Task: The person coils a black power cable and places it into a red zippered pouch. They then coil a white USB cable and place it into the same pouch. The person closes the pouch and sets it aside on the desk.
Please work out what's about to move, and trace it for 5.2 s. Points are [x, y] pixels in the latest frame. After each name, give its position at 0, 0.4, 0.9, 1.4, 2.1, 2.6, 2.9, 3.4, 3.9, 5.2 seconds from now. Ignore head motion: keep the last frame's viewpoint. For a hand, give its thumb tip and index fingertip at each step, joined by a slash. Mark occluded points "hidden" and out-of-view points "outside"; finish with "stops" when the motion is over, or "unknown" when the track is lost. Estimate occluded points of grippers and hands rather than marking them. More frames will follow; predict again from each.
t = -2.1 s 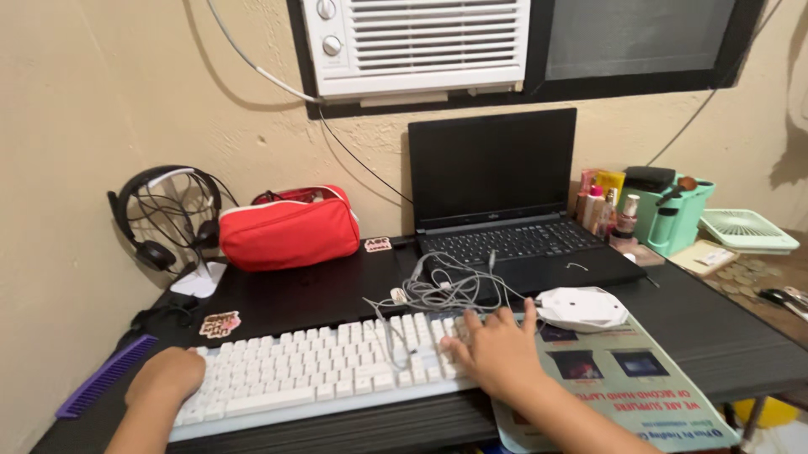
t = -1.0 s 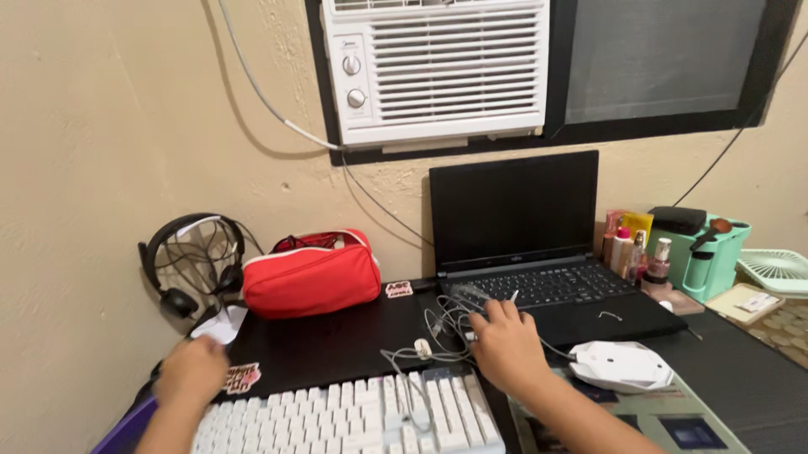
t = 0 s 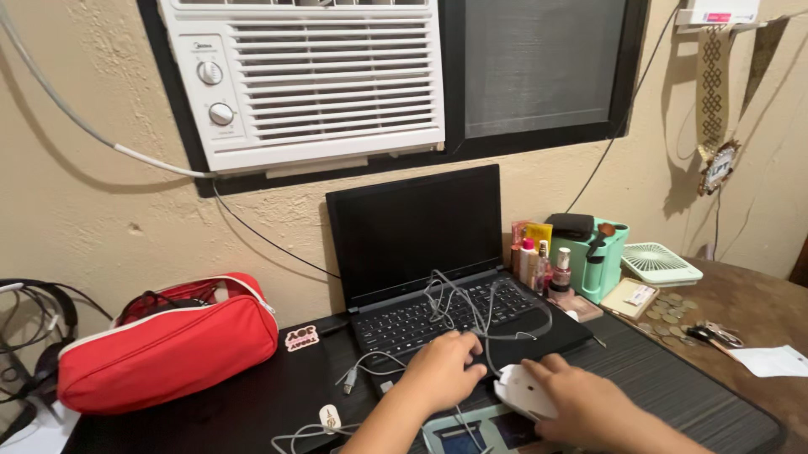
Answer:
white wired mouse: [528, 392] [519, 337] [483, 293] [481, 288] [473, 303] [62, 47] [215, 257] [250, 353] [264, 371] [264, 358]
left hand: [480, 372]/[475, 355] [496, 361]/[493, 321] [478, 322]/[458, 296] [481, 322]/[455, 295] [478, 318]/[458, 297] [92, 106]/[25, 71] [225, 279]/[202, 251] [259, 366]/[229, 355] [240, 385]/[234, 374] [402, 394]/[393, 393]
right hand: [543, 430]/[525, 362] [529, 325]/[511, 326] [557, 392]/[559, 375] [548, 365]/[557, 364] [487, 343]/[487, 261] [509, 352]/[502, 349] [404, 360]/[400, 359] [321, 367]/[322, 357] [343, 331]/[338, 318] [445, 245]/[435, 237]

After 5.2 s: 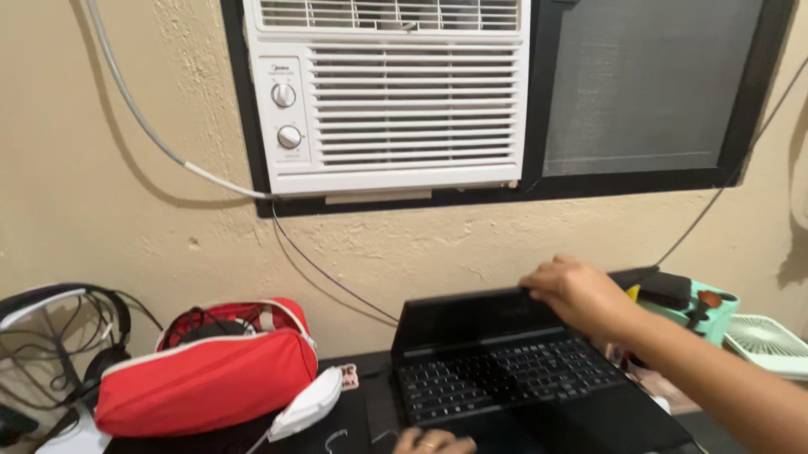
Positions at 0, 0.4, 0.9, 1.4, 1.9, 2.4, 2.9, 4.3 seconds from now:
black laptop with red trim: [518, 353] [535, 377] [545, 399] stops
printed green mouse pad: outside outside outside outside outside [602, 394] [521, 381] [528, 386]
left hand: [460, 453]/[449, 450] outside outside/[418, 453] outside [528, 404]/[515, 403] [470, 346]/[463, 340] [441, 334]/[434, 325] outside
right hand: [532, 295]/[520, 283] [567, 415]/[548, 394] outside/[559, 447] outside/[693, 448] [677, 406]/[681, 405] [628, 271]/[606, 268] [567, 338]/[552, 322] [514, 327]/[514, 331]

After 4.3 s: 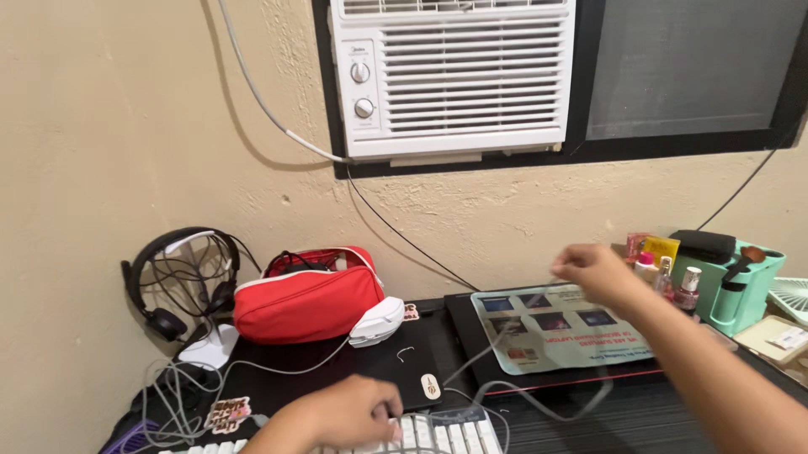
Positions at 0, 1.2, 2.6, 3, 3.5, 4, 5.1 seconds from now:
gray keyboard USB cable: [518, 378] [495, 360] [532, 346] [526, 357] [470, 341] [448, 353] [449, 307]
left hand: [394, 438]/[392, 421] [400, 414]/[393, 420] [485, 309]/[485, 321] [441, 276]/[445, 292] [410, 275]/[422, 289] [446, 291]/[454, 292] [425, 287]/[439, 300]
right hand: [552, 269]/[553, 274] [505, 391]/[504, 405] [532, 284]/[529, 275] [491, 284]/[493, 293] [474, 283]/[470, 287] [462, 357]/[454, 356] [456, 270]/[452, 277]

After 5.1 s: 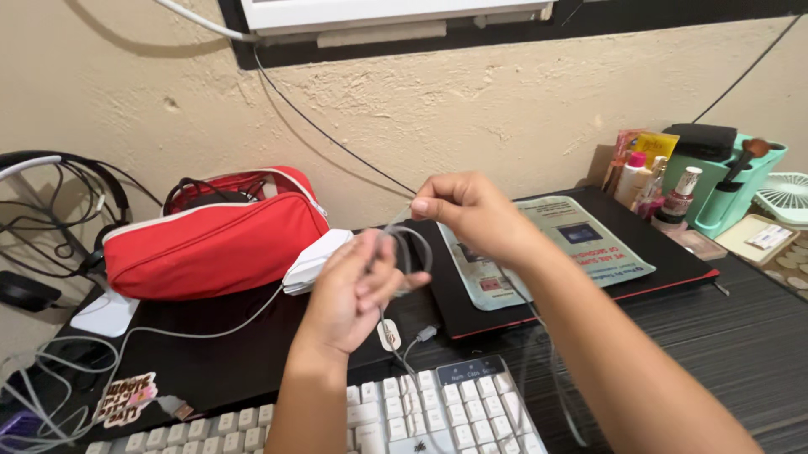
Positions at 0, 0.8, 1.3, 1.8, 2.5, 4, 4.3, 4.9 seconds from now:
gray keyboard USB cable: [404, 255] [379, 253] [396, 259] [339, 273] [352, 261] [384, 257] [368, 251] [381, 254]
left hand: [369, 237]/[389, 254] [336, 237]/[351, 239] [379, 237]/[402, 260] [293, 261]/[312, 268] [351, 247]/[361, 246] [346, 242]/[364, 253] [357, 238]/[374, 229] [345, 240]/[363, 244]
right hand: [410, 211]/[405, 220] [406, 256]/[394, 257] [421, 230]/[423, 238] [458, 233]/[456, 244] [468, 226]/[446, 226] [427, 241]/[414, 235] [415, 327]/[407, 315] [435, 273]/[412, 267]

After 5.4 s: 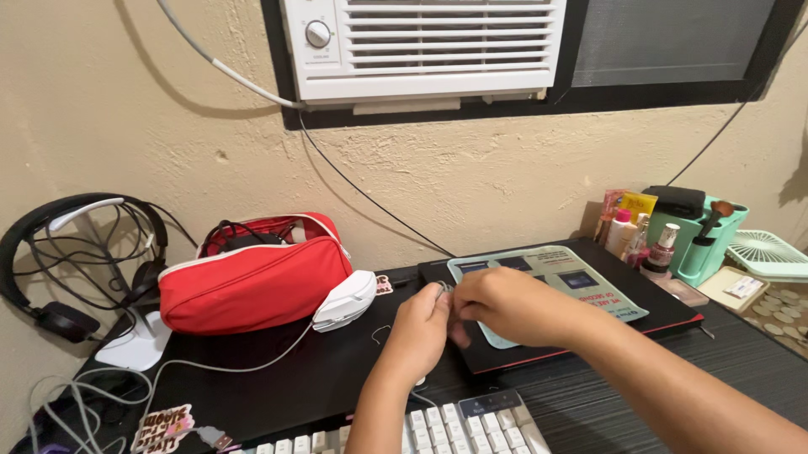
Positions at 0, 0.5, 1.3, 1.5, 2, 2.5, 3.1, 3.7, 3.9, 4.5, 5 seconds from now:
gray keyboard USB cable: [443, 298] [445, 306] [433, 298] [436, 304] [452, 293] [559, 318] [560, 311] [510, 276] [506, 293] [450, 336] [452, 335]
left hand: [445, 293]/[449, 310] [446, 300]/[451, 315] [439, 290]/[439, 311] [440, 292]/[442, 312] [454, 288]/[456, 310] [569, 325]/[551, 330] [566, 315]/[547, 319] [519, 279]/[501, 288] [492, 274]/[498, 295] [434, 305]/[447, 327] [428, 306]/[446, 324]
right hand: [465, 321]/[461, 317] [514, 293]/[523, 304] [506, 404]/[491, 384] [507, 415]/[488, 392] [664, 334]/[662, 332] [727, 331]/[725, 324] [769, 334]/[779, 332] [670, 276]/[669, 271] [548, 303]/[540, 297] [465, 328]/[461, 336] [474, 330]/[459, 317]

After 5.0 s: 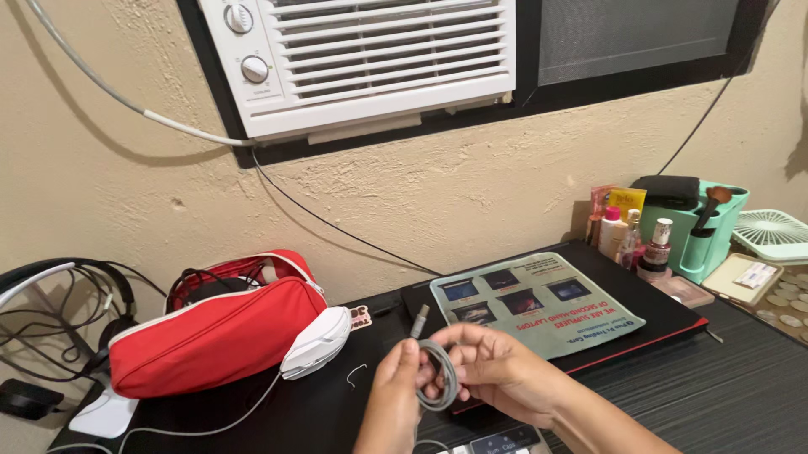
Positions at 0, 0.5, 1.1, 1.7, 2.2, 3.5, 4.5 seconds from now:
gray keyboard USB cable: [434, 373] [433, 358] [428, 355] [415, 352] [417, 355] [413, 354] [422, 354]
left hand: [409, 341]/[430, 359] [405, 328]/[423, 348] [407, 325]/[421, 344] [393, 326]/[401, 347] [403, 327]/[405, 347] [390, 327]/[406, 345] [403, 323]/[411, 342]
right hand: [454, 369]/[438, 356] [444, 351]/[438, 340] [433, 358]/[430, 359] [439, 373]/[447, 380] [441, 371]/[431, 352] [440, 358]/[447, 359] [451, 378]/[456, 382]

